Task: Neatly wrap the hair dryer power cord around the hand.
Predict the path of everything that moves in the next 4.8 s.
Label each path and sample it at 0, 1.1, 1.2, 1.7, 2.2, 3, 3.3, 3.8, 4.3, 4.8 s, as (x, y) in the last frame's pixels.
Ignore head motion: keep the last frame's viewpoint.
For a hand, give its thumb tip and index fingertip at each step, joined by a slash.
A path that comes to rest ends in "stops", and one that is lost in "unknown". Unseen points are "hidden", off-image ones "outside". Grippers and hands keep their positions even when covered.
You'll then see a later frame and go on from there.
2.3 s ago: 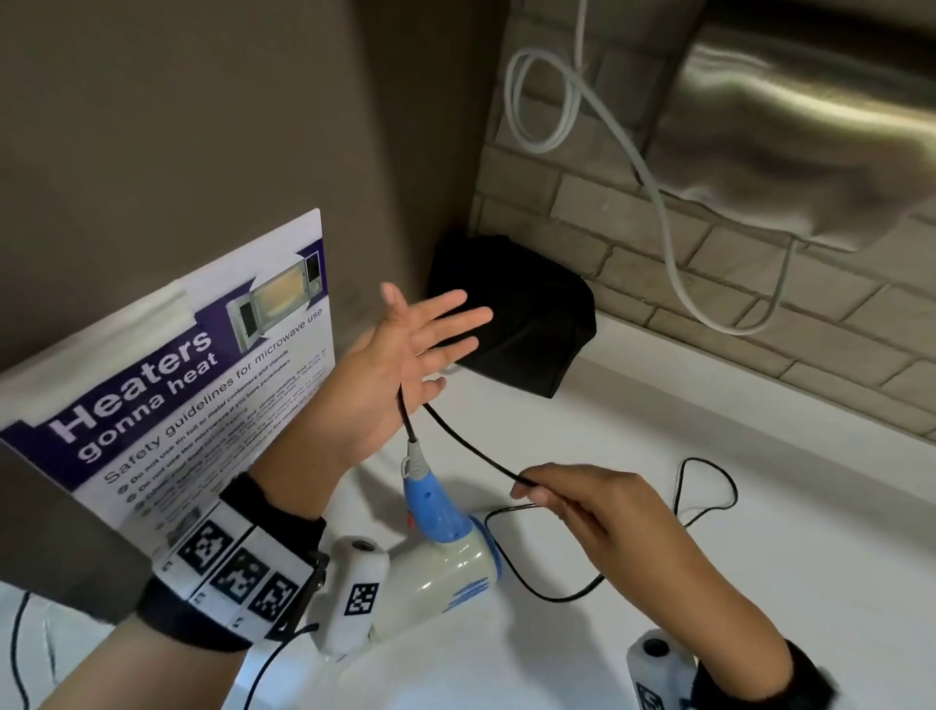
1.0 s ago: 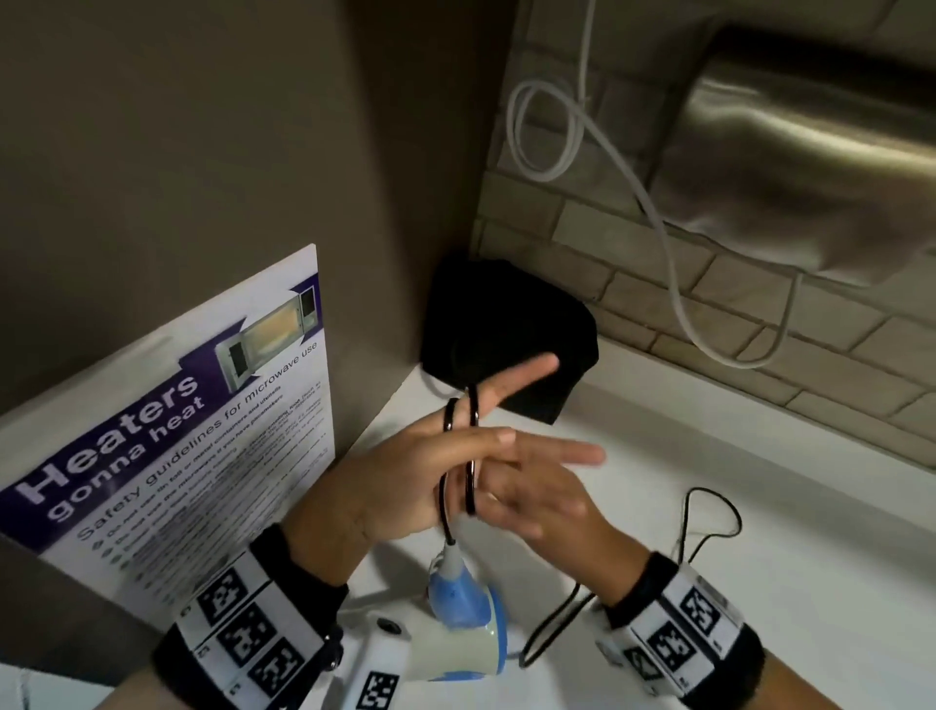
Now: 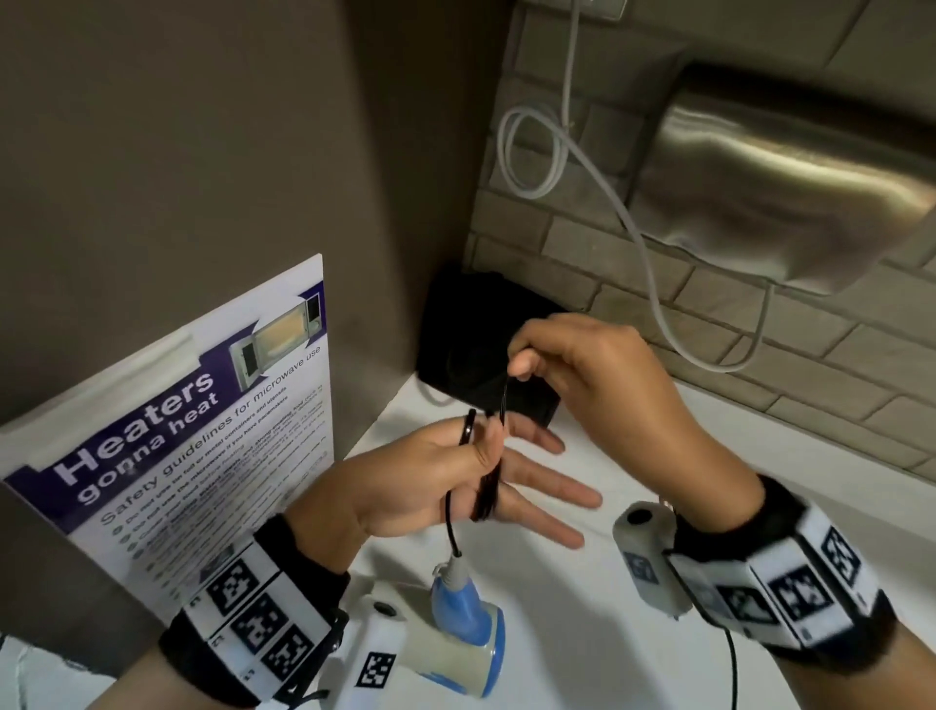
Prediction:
blue and white hair dryer with black cord: (459, 618) (457, 603) (457, 608) (457, 608) (452, 584) (458, 592) (458, 602) (454, 579) (454, 575) (455, 599)
left hand: (513, 430)/(565, 452) (502, 423)/(549, 425) (510, 447)/(557, 450) (490, 447)/(533, 392) (449, 392)/(443, 345) (486, 403)/(487, 369) (492, 409)/(533, 454) (466, 382)/(500, 352) (460, 388)/(466, 342) (496, 406)/(553, 436)
right hand: (520, 357)/(507, 372) (537, 406)/(518, 410) (530, 384)/(514, 392) (519, 428)/(521, 409) (500, 504)/(508, 522) (529, 504)/(489, 509) (517, 386)/(501, 395) (485, 477)/(481, 492) (497, 506)/(490, 523) (528, 385)/(510, 392)

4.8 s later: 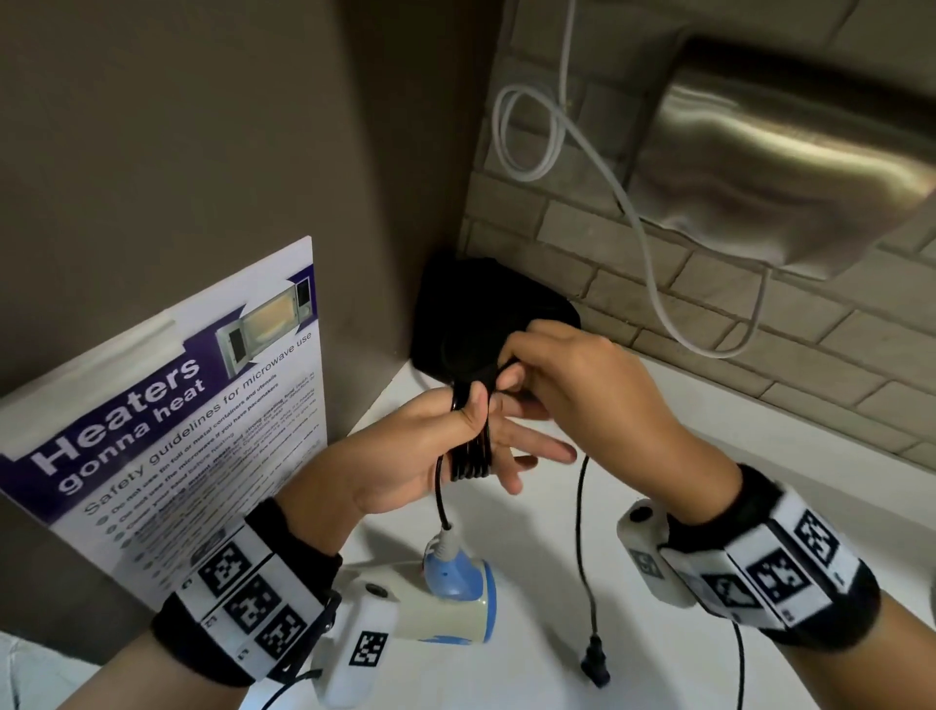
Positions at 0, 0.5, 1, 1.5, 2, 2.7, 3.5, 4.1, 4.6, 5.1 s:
blue and white hair dryer with black cord: (450, 586) (450, 575) (450, 571) (448, 590) (448, 583) (447, 563) (445, 571) (451, 569) (452, 568) (449, 558)
left hand: (492, 392)/(549, 422) (492, 404)/(522, 358) (473, 379)/(487, 345) (514, 388)/(507, 458) (507, 384)/(478, 443) (490, 361)/(483, 418) (467, 389)/(475, 425) (460, 400)/(460, 418) (460, 388)/(458, 412) (462, 387)/(460, 408)
right hand: (524, 370)/(506, 378) (470, 454)/(468, 456) (508, 466)/(505, 484) (490, 377)/(469, 392) (495, 396)/(485, 429) (512, 387)/(507, 434) (520, 379)/(513, 407) (516, 403)/(485, 428) (569, 451)/(544, 465) (547, 439)/(528, 456)

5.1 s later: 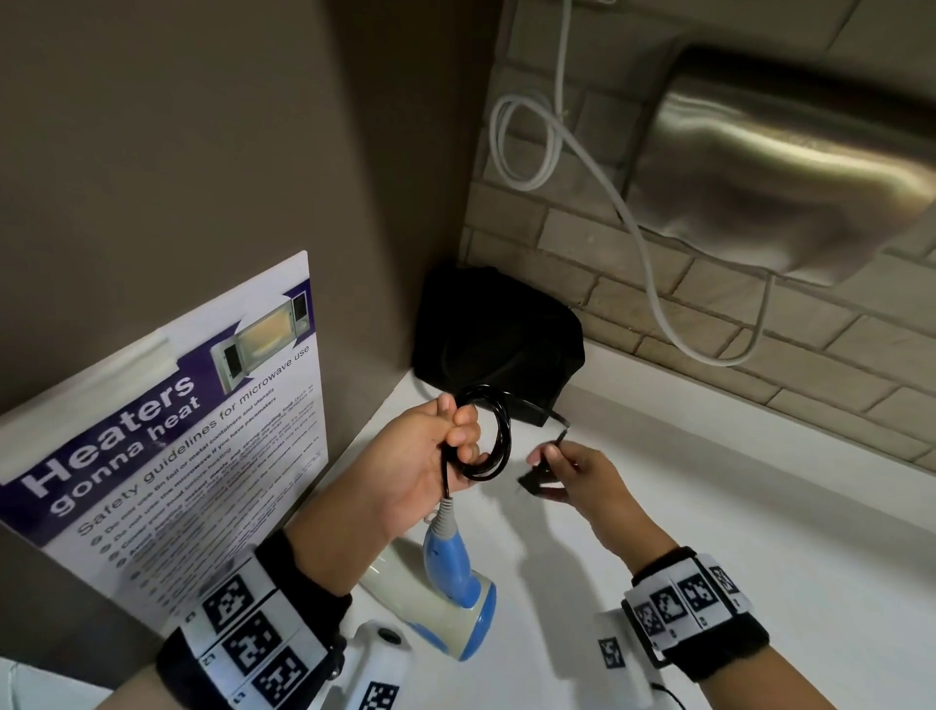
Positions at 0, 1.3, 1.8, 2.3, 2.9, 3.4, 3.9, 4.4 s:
blue and white hair dryer with black cord: (449, 574) (456, 580) (463, 571) (489, 581) (473, 623) (468, 618) (466, 626) (470, 634)
left hand: (461, 400)/(458, 422) (477, 401)/(513, 421) (458, 406)/(483, 427) (492, 401)/(505, 409) (445, 439)/(460, 458) (447, 425)/(473, 431) (451, 443)/(448, 450) (464, 431)/(482, 471)
right hand: (549, 450)/(530, 468) (495, 444)/(478, 422) (490, 437)/(474, 423) (502, 419)/(497, 430) (542, 513)/(498, 482) (548, 535)/(525, 527) (543, 491)/(532, 524) (554, 483)/(529, 490)

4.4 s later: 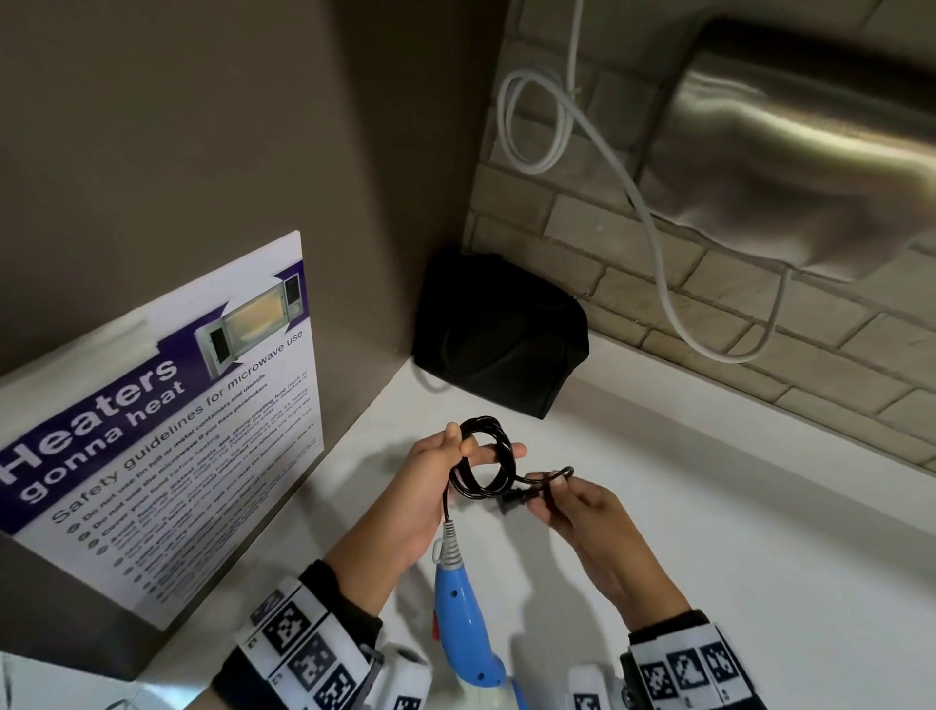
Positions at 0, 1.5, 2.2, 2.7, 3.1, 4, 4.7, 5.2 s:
left hand: (461, 423)/(479, 465) (448, 435)/(458, 459) (455, 404)/(473, 418) (429, 397)/(452, 409) (448, 399)/(468, 434) (453, 402)/(489, 421) (472, 406)/(491, 436) (484, 415)/(495, 435)
right hand: (553, 477)/(527, 484) (490, 504)/(469, 454) (525, 586)/(495, 553) (508, 528)/(472, 535) (503, 540)/(492, 564) (544, 471)/(547, 457) (490, 480)/(473, 476) (508, 467)/(486, 462)

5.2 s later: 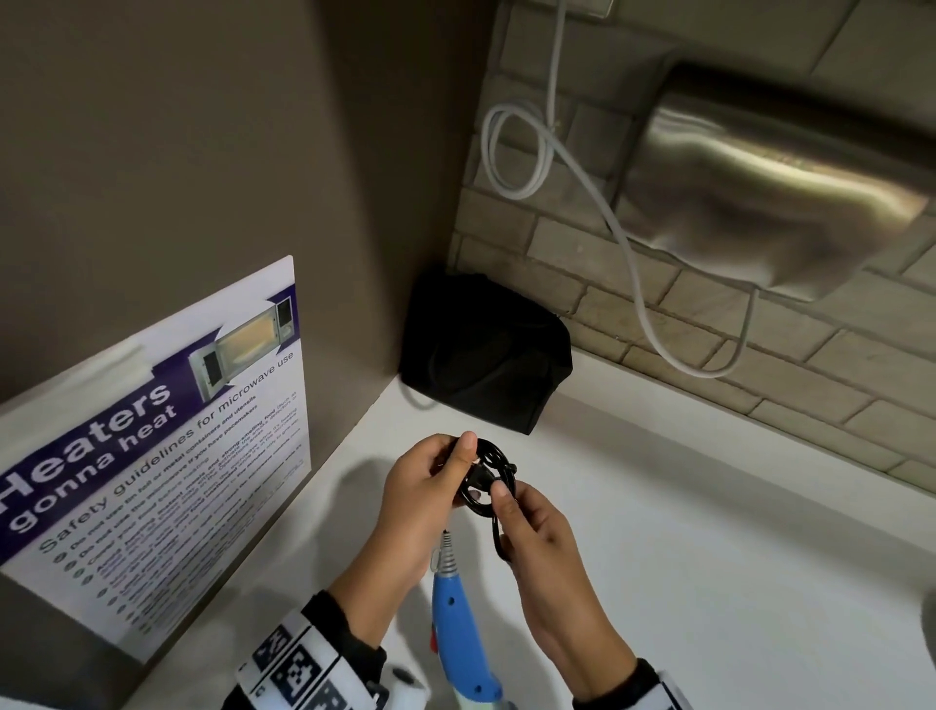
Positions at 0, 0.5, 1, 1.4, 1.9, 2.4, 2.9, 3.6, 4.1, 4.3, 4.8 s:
left hand: (473, 432)/(484, 452) (469, 438)/(474, 453) (469, 442)/(476, 454) (485, 452)/(490, 455) (471, 453)/(478, 450) (479, 458)/(484, 457) (481, 457)/(494, 444) (481, 444)/(499, 474) (492, 468)/(510, 461) (495, 466)/(509, 465) (483, 471)/(506, 468)
right hand: (497, 484)/(476, 479) (494, 484)/(480, 482) (503, 484)/(492, 463) (512, 476)/(498, 462) (510, 477)/(514, 458) (512, 486)/(491, 461) (514, 489)/(498, 503) (507, 511)/(504, 527) (517, 501)/(496, 493) (516, 504)/(497, 490) (489, 507)/(472, 469)

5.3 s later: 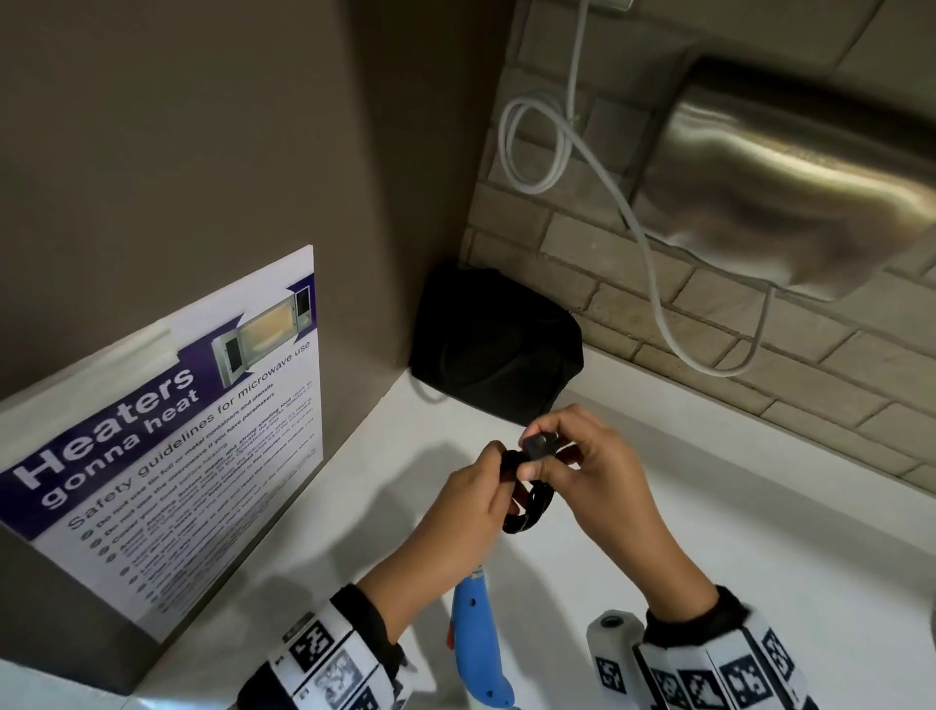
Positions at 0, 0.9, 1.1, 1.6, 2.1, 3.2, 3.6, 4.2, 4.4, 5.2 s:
blue and white hair dryer with black cord: (475, 641) (473, 648) (468, 642) (466, 624) (467, 620) (477, 639) (467, 635) (468, 628) (465, 625) (504, 631)
left hand: (509, 468)/(513, 476) (504, 446)/(521, 438) (498, 438)/(516, 437) (475, 424)/(484, 458) (487, 429)/(498, 452) (515, 476)/(534, 475) (510, 478)/(521, 463) (503, 471)/(517, 470) (501, 473)/(509, 470) (512, 598)/(512, 550)
right hand: (517, 470)/(522, 447) (505, 449)/(492, 436) (505, 456)/(509, 482) (530, 447)/(505, 468) (536, 459)/(525, 494) (540, 415)/(531, 439) (525, 472)/(514, 453) (530, 488)/(523, 458) (547, 465)/(530, 444) (599, 495)/(595, 488)

